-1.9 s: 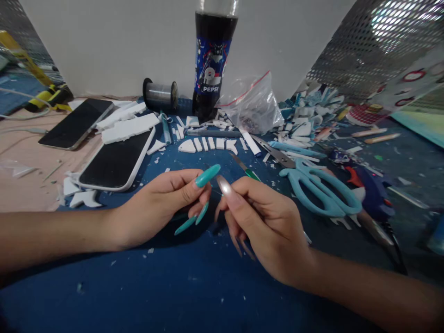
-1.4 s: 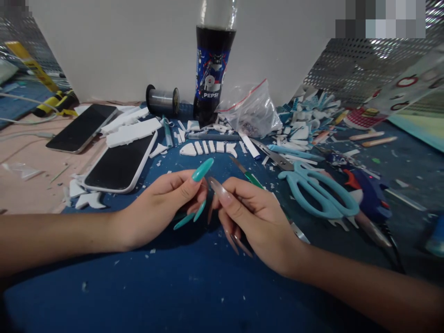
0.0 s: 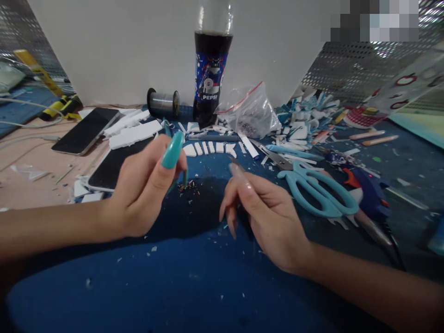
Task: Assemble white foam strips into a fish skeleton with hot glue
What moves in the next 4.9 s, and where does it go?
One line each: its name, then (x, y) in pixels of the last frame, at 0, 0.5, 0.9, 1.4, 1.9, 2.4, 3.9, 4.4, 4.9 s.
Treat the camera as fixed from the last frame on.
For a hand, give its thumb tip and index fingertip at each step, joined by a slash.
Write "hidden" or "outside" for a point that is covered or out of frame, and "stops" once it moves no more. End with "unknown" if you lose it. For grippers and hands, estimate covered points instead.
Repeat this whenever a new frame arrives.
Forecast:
left hand: (173, 155)/(181, 174) (193, 177)/(183, 185) (198, 182)/(181, 182) (192, 176)/(181, 184) (198, 173)/(186, 190) (205, 180)/(195, 208) (205, 181)/(199, 204) (206, 182)/(198, 204) (207, 181)/(195, 206)
right hand: (238, 176)/(230, 209) (240, 168)/(231, 199) (227, 175)/(222, 203) (229, 172)/(225, 202) (234, 173)/(228, 205) (223, 206)/(229, 241) (220, 208)/(226, 240) (219, 207)/(228, 242) (219, 206)/(226, 239)

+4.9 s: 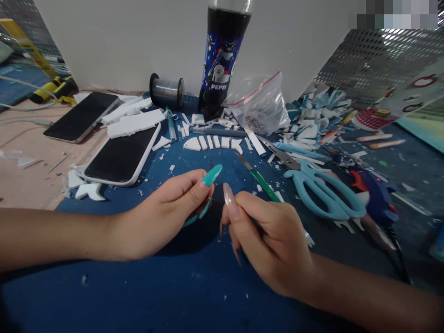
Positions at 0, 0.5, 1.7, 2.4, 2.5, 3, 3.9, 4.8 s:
gold-eyed sewing needle: hidden hidden hidden (199, 183) (200, 188) (206, 198) (209, 200) hidden
left hand: (216, 178)/(202, 204) (218, 205)/(183, 218) (192, 183)/(181, 189) (193, 164)/(185, 177) (203, 166)/(184, 185) (212, 179)/(197, 201) (214, 183)/(195, 205) (205, 186)/(203, 198)
right hand: (228, 205)/(234, 241) (219, 215)/(227, 247) (233, 185)/(230, 220) (230, 179)/(230, 212) (228, 187)/(227, 220) (222, 210)/(233, 251) (222, 204)/(231, 243) (220, 194)/(217, 219)

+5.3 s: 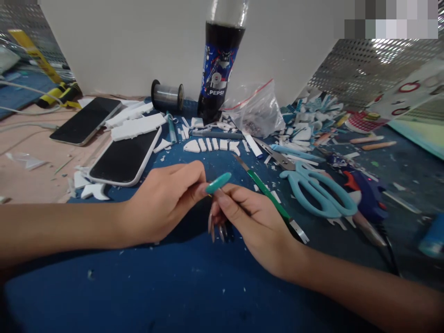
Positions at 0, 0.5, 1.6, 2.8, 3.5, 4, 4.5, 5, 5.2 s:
thin clear fishing line: hidden hidden hidden (216, 186) (213, 191) (211, 191) (211, 192) (208, 191) hidden
left hand: (210, 181)/(196, 195) (200, 167)/(192, 188) (192, 183)/(177, 185) (207, 168)/(194, 195) (207, 167)/(196, 193) (208, 169)/(199, 192) (208, 171)/(200, 194) (210, 166)/(196, 192) (208, 167)/(193, 190)
right hand: (215, 192)/(217, 217) (239, 175)/(208, 189) (225, 181)/(225, 209) (231, 186)/(224, 203) (225, 192)/(217, 210) (226, 193)/(221, 214) (222, 195)/(219, 217) (215, 191)/(215, 207) (214, 190)/(211, 206)

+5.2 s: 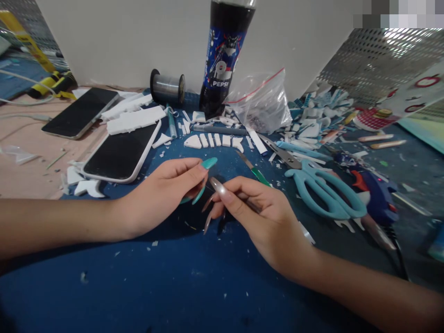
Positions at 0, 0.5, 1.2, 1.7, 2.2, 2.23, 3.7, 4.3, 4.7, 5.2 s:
left hand: (210, 164)/(194, 189) (213, 170)/(196, 189) (212, 167)/(197, 186) (214, 169)/(200, 186) (214, 169)/(204, 189) (214, 169)/(203, 189) (211, 170)/(206, 190) (220, 170)/(213, 200) (222, 173)/(213, 207) (225, 169)/(202, 200)
right hand: (216, 189)/(213, 206) (215, 188)/(211, 207) (217, 185)/(214, 201) (215, 186)/(210, 201) (214, 186)/(209, 205) (213, 186)/(209, 204) (212, 187)/(205, 202) (216, 187)/(210, 202) (220, 186)/(218, 204) (217, 189)/(215, 206)

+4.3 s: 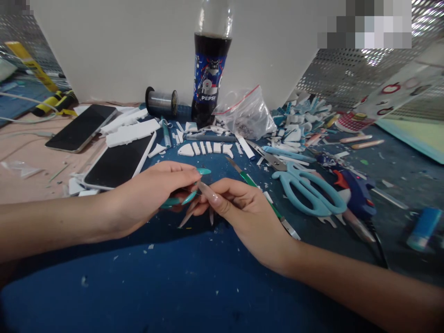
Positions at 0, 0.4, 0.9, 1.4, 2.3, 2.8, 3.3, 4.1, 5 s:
left hand: (207, 175)/(201, 202) (208, 178)/(199, 207) (209, 174)/(189, 202) (212, 176)/(194, 202) (198, 172)/(181, 198) (198, 174)/(181, 199) (197, 174)/(180, 198) (198, 176)/(182, 201) (200, 178)/(187, 201)
right hand: (203, 190)/(197, 203) (205, 188)/(203, 204) (202, 191)/(201, 206) (208, 198)/(201, 207) (213, 188)/(209, 200) (212, 189)/(207, 201) (212, 192)/(205, 204) (208, 193)/(202, 205) (205, 198)/(199, 207)

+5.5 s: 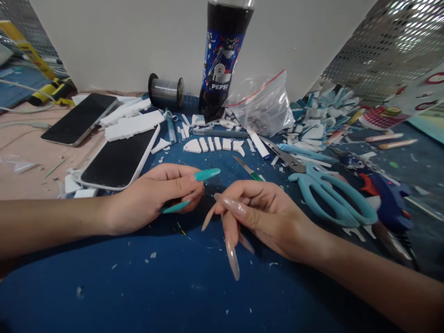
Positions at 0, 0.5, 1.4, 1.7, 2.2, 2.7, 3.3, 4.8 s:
thin clear fishing line: (210, 194) (208, 198) (208, 200) (208, 201) (208, 203) (208, 205) hidden hidden
left hand: (208, 179)/(186, 203) (209, 180)/(185, 207) (208, 182)/(184, 208) (210, 186)/(184, 210) (210, 187)/(184, 210) (213, 193)/(186, 213) (213, 189)/(189, 213) (212, 183)/(190, 208)
right hand: (223, 201)/(217, 217) (222, 205)/(213, 221) (221, 204)/(215, 221) (222, 204)/(214, 222) (221, 207)/(215, 225) (219, 208)/(214, 228) (216, 211)/(210, 229) (215, 208)/(210, 224)

